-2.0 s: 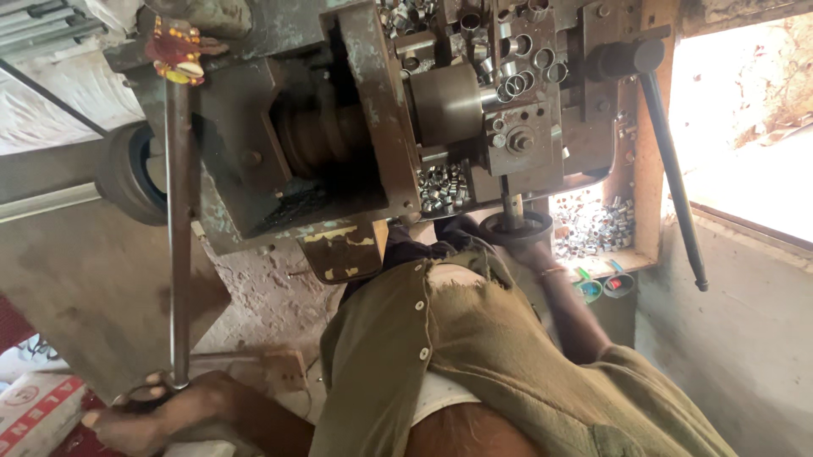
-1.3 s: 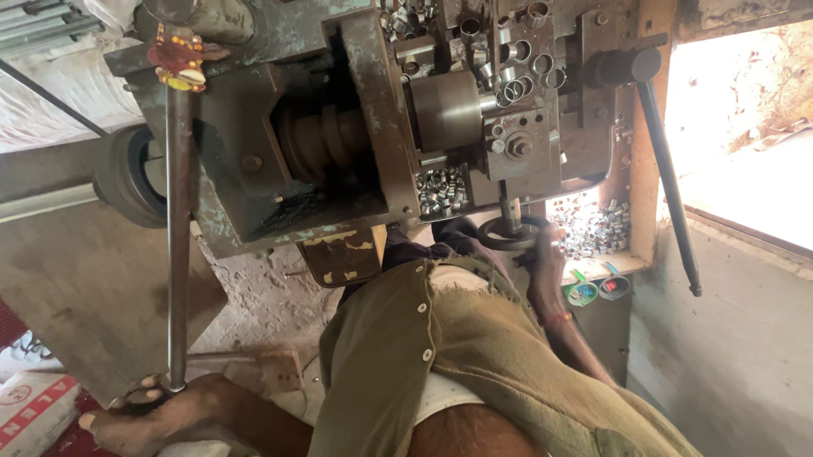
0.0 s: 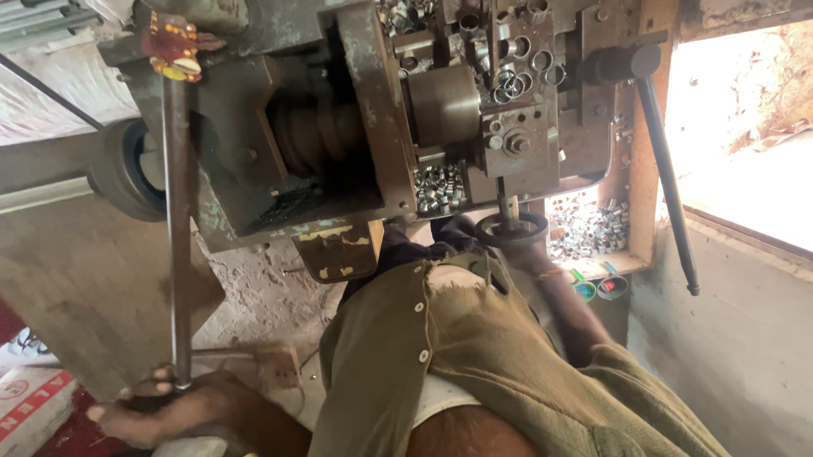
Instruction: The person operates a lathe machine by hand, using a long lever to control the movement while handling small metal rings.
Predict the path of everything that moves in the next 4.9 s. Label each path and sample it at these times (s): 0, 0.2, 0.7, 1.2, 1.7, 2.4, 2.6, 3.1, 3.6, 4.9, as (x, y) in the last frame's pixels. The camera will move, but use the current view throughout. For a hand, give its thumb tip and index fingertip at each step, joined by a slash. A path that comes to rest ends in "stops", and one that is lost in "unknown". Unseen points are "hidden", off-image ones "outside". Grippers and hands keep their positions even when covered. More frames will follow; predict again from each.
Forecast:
long shiny steel lever: (179, 223) (175, 223) (175, 224) (173, 223) (173, 217) (177, 224) (171, 226) (172, 221) (168, 223) (271, 208)
round metal handwheel: (511, 228) (515, 226) (513, 224) (513, 224) (514, 223) (516, 224) (514, 224) (513, 222) (511, 221) (528, 220)
lathe slide with square tool post: (517, 143) (521, 140) (519, 140) (519, 136) (521, 133) (522, 137) (518, 138) (518, 135) (514, 132) (552, 161)
left hand: (138, 387)/(97, 403) (123, 395)/(84, 399) (122, 410)/(113, 405) (120, 412)/(101, 398) (92, 423)/(129, 395) (105, 416)/(129, 398) (114, 422)/(139, 402) (109, 400)/(113, 394) (121, 416)/(117, 387) (327, 333)/(310, 311)
right hand: (496, 233)/(487, 232) (492, 231)/(485, 229) (489, 239)/(484, 226) (574, 209)/(537, 239) (492, 217)/(481, 228) (485, 229)/(480, 223) (523, 246)/(514, 223) (559, 214)/(528, 226) (557, 209)/(524, 223) (523, 210)/(521, 202)

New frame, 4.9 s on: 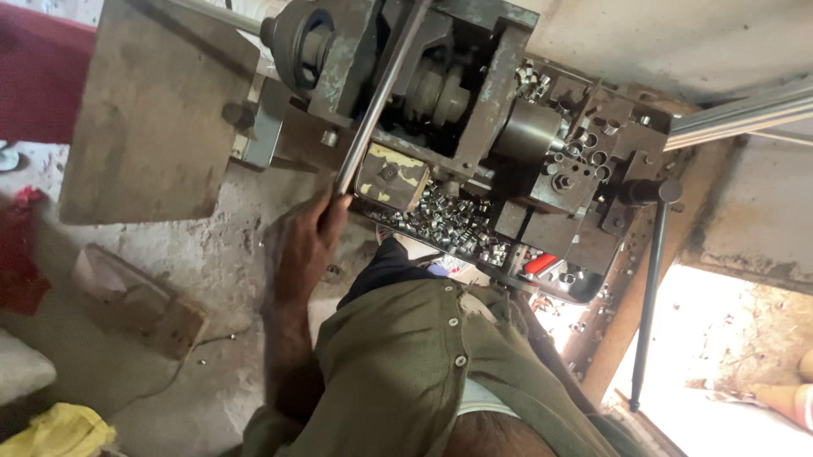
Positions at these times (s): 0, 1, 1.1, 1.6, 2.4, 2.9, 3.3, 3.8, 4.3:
long shiny steel lever: (386, 86) (369, 87) (367, 90) (346, 98) (340, 105) (336, 112) (329, 109) (330, 111) (334, 113)
dark lever with round hub: (649, 300) (649, 300) (649, 300) (649, 300) (653, 330) (653, 322) (653, 313) (649, 314) (647, 316)
left hand: (340, 200)/(335, 186) (311, 204)/(324, 163) (305, 206)/(322, 165) (294, 202)/(309, 167) (286, 198)/(308, 162) (290, 199)/(307, 163) (282, 201)/(300, 165) (288, 204)/(301, 169) (288, 208)/(304, 173)
right hand: (504, 279)/(503, 280) (459, 336)/(464, 340) (451, 342)/(454, 345) (591, 367)/(644, 400) (627, 361)/(654, 364) (627, 365)/(663, 368) stops

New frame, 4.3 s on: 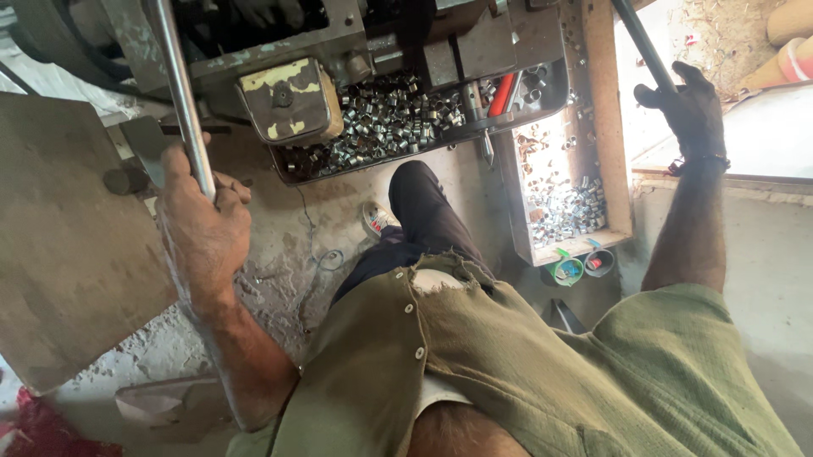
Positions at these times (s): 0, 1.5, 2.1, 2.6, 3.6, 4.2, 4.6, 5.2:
long shiny steel lever: (171, 44) outside outside outside outside (183, 1) stops
dark lever with round hub: (634, 25) outside stops
left hand: (225, 187)/(205, 138) (230, 132)/(227, 166) (246, 123)/(222, 131) (245, 132)/(225, 140) (233, 137)/(222, 141) (233, 140)/(225, 148) (230, 146)/(222, 154) (232, 148)/(224, 155)
right hand: (638, 94)/(679, 63) (534, 7)/outside outside outside outside outside outside outside

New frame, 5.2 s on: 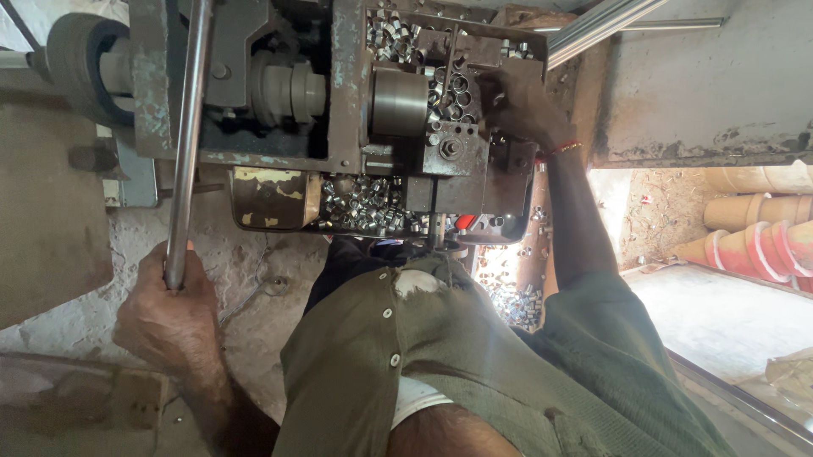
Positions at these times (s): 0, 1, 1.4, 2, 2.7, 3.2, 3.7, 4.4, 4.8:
bunch of small metal rings: (455, 93) (452, 95) (456, 92) (450, 82) (451, 72) (445, 38) (433, 42) (421, 35) hidden
left hand: (183, 252)/(172, 255) (186, 253)/(171, 250) (188, 247)/(169, 251) (184, 249)/(165, 252) (183, 248)/(163, 249) (189, 251)/(163, 250) (186, 252)/(160, 254) (181, 253)/(158, 259) (179, 251)/(156, 251)
right hand: (484, 114)/(481, 74) (452, 116)/(457, 66) (440, 107)/(456, 69) (446, 96)/(433, 74) (467, 85)/(464, 83) outside/(450, 14) outside/(416, 40) (409, 49)/(410, 38) (403, 53)/(411, 37)

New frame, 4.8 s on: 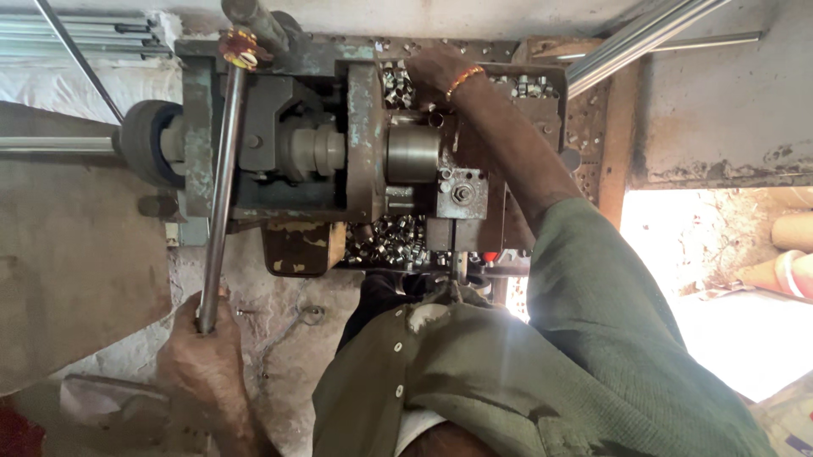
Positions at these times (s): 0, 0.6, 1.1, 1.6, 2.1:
left hand: (219, 296)/(200, 296) (220, 296)/(203, 297) (218, 298)/(201, 301) (213, 311)/(198, 314) (209, 304)/(193, 304)
right hand: (420, 99)/(426, 85) (424, 72)/(433, 76) (410, 71)/(423, 79) (583, 171)/(602, 155) (555, 221)/(575, 241)

